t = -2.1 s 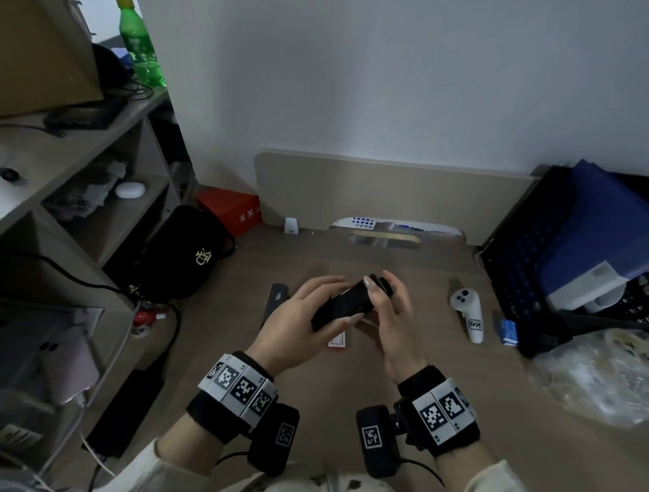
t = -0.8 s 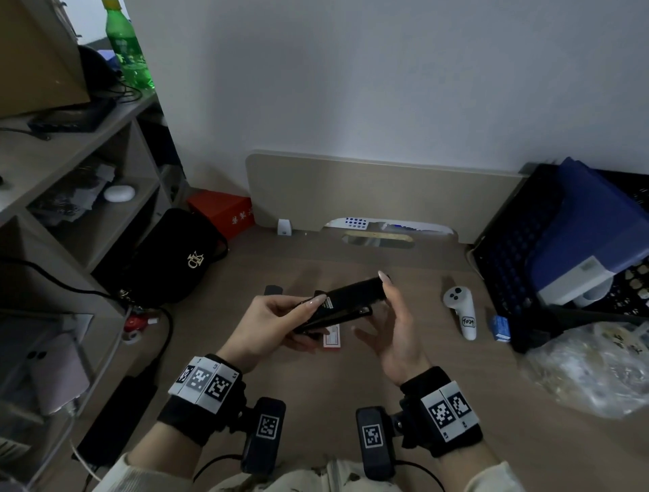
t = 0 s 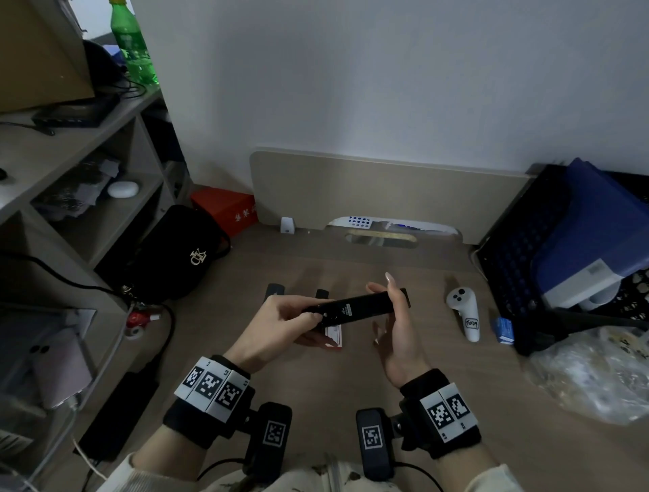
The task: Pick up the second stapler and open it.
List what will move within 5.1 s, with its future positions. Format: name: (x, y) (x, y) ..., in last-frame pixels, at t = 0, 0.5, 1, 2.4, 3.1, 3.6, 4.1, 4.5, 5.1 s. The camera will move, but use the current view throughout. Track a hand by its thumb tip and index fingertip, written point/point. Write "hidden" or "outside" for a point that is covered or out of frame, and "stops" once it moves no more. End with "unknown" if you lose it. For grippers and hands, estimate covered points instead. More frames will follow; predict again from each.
large black stapler: (357, 307) (353, 303) (348, 294) stops
left hand: (316, 317)/(338, 304) (316, 316)/(330, 293) (313, 306)/(320, 285) (308, 300)/(318, 280) stops
right hand: (387, 280)/(362, 286) (386, 276)/(365, 274) (380, 265)/(361, 265) (383, 264)/(360, 259) (384, 263)/(359, 259) (383, 264)/(359, 262) (382, 264)/(360, 264) stops

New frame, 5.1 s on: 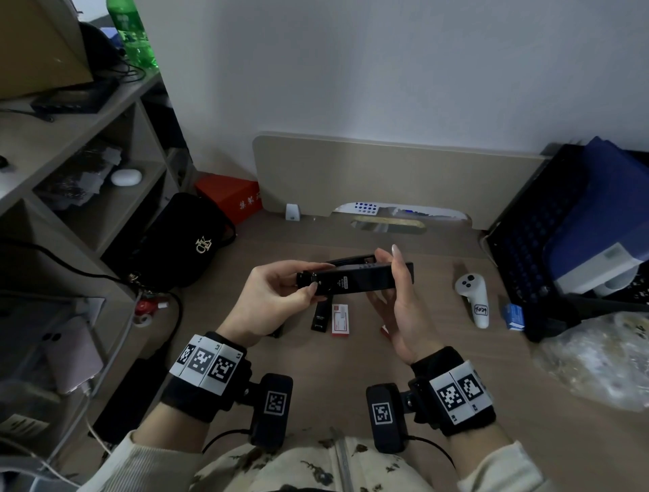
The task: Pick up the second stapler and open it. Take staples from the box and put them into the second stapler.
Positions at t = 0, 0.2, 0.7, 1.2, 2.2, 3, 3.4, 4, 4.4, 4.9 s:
large black stapler: (355, 277) (355, 277) (356, 278) (355, 279) (343, 284) (329, 287) (325, 292) (319, 315) (312, 316) (317, 342)
left hand: (315, 285)/(327, 268) (316, 286)/(328, 270) (318, 286)/(329, 269) (314, 288)/(326, 271) (337, 312)/(327, 260) (331, 313)/(316, 314) (321, 316)/(314, 312) (329, 342)/(336, 328) (314, 339)/(306, 329) (311, 359)/(307, 348)
right hand: (394, 250)/(372, 249) (393, 251)/(371, 249) (393, 252)/(372, 251) (396, 251)/(370, 249) (376, 255)/(361, 253) (344, 306)/(361, 258) (353, 309)/(356, 289) (338, 317)/(340, 307) (367, 308)/(370, 297) (417, 331)/(420, 330)

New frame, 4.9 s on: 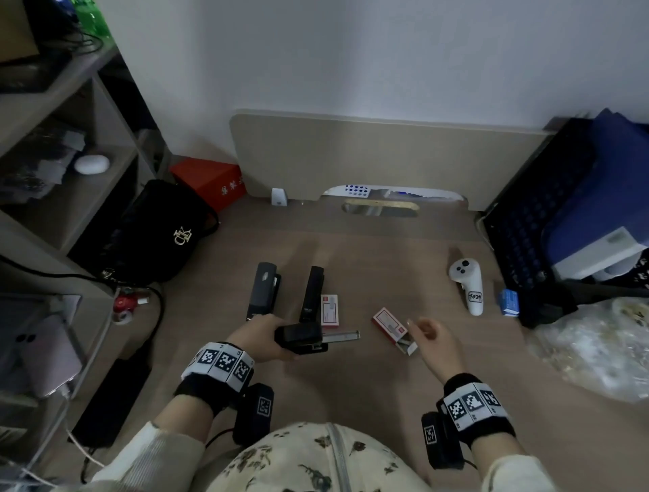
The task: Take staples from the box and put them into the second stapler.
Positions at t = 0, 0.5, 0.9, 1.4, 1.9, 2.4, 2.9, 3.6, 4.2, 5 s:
large black stapler: (303, 338) (301, 349) (301, 347) (290, 358) stops
red and white staple box with sliding tray: (393, 330) (393, 330) (394, 323) (328, 327) (308, 345) (289, 347) (284, 349) (283, 348) (275, 334) (260, 316)
short strip of staples: hidden hidden hidden hidden hidden hidden hidden (336, 328) (355, 313) (345, 321)
left hand: (298, 356)/(293, 344) (290, 365)/(290, 350) (302, 363)/(305, 327) (330, 313)/(332, 313) (317, 332)/(320, 340) (306, 331)/(306, 342) (301, 330)/(299, 342) (299, 330)/(303, 334) (288, 325)/(290, 325) (264, 316)/(276, 317)
right hand: (408, 323)/(412, 321) (387, 345)/(409, 335) (392, 339)/(406, 336) (343, 337)/(342, 313) (337, 349)/(343, 312) (337, 352)/(329, 338) (327, 359)/(321, 342) (334, 338)/(337, 332) (356, 323)/(354, 324) (349, 319)/(344, 327)

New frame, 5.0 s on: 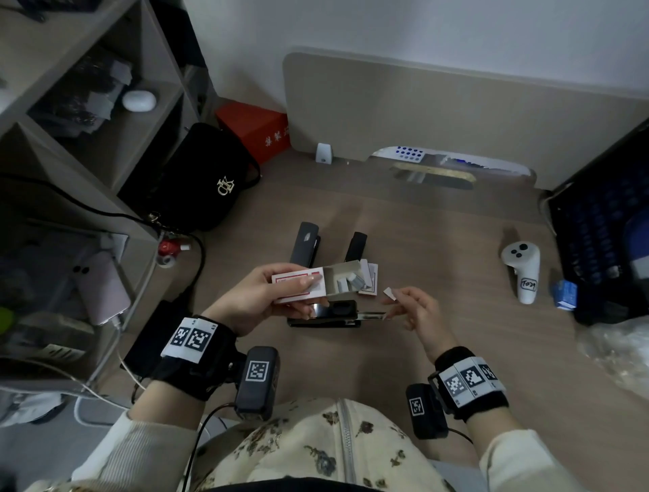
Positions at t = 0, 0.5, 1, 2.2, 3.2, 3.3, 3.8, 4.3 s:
red and white staple box with sliding tray: (318, 282) (312, 289) (310, 294) (321, 289) (332, 303) (331, 303) (325, 305) (311, 303)
short strip of staples: (389, 293) (376, 315) (367, 315) hidden hidden hidden hidden hidden
short strip of staples: hidden hidden hidden hidden hidden hidden (387, 302) (383, 315)
left hand: (312, 279)/(321, 281) (308, 287)/(316, 287) (306, 291)/(314, 292) (323, 282)/(326, 290) (339, 297)/(344, 302) (340, 298)/(343, 303) (324, 298)/(327, 302) (310, 296)/(313, 301)
right hand: (393, 291)/(388, 299) (378, 307)/(384, 326) (373, 308)/(383, 325) (382, 278)/(384, 298) (354, 320)/(356, 311) (359, 309)/(361, 306) (389, 307)/(394, 304) (378, 324)/(390, 312)

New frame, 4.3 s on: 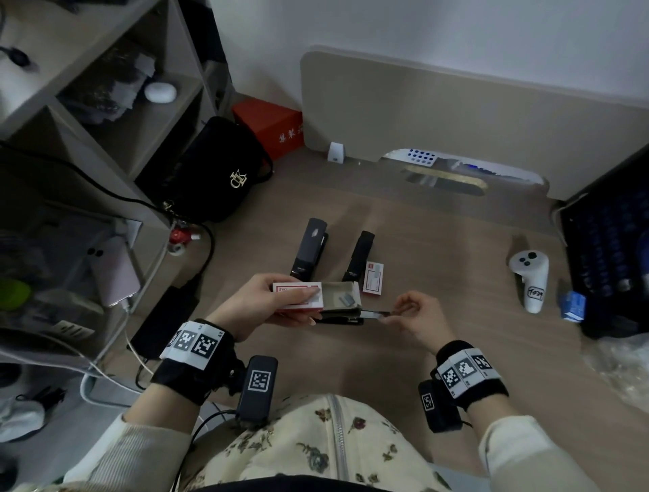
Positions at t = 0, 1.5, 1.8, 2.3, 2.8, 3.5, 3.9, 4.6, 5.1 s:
red and white staple box with sliding tray: (315, 295) (318, 294) (322, 293) (321, 266) (332, 281) (338, 284) (336, 289) (335, 296) (336, 296)
left hand: (315, 288)/(317, 294) (317, 289)/(319, 293) (322, 287)/(323, 293) (320, 263)/(321, 271) (336, 274)/(338, 278) (342, 278)/(343, 281) (343, 282)/(344, 287) (344, 290)/(345, 292) (342, 289)/(343, 294)
right hand: (380, 322)/(392, 311) (375, 321)/(375, 302) (381, 331)/(372, 316) (389, 275)/(384, 261) (368, 278)/(379, 264) (365, 272)/(388, 278) (359, 292)/(359, 282) (362, 301)/(361, 290) (369, 289)/(363, 291)

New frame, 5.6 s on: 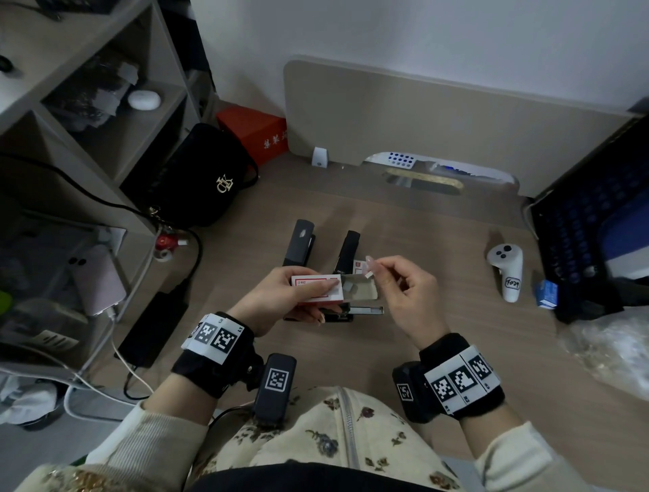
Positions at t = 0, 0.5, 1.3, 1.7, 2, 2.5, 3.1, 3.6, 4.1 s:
red and white staple box with sliding tray: (333, 288) (333, 289) (333, 290) (333, 290) (326, 288) (320, 285) stops
short strip of staples: (368, 273) (369, 283) (367, 277) (366, 280) (381, 288) (385, 307) (378, 310) (376, 311) hidden
left hand: (334, 280)/(336, 286) (335, 281)/(336, 286) (333, 282)/(335, 287) (335, 282)/(337, 286) (327, 280)/(327, 286) (318, 276)/(319, 283) (313, 278)/(313, 285) (316, 277)/(316, 283) (319, 279)/(321, 283)
right hand: (371, 265)/(366, 272) (369, 274)/(365, 272) (368, 279)/(365, 270) (369, 284)/(365, 272) (369, 297)/(376, 282) (383, 310)/(385, 305) (369, 317)/(377, 311) (368, 317)/(373, 303) (385, 326)/(369, 304)

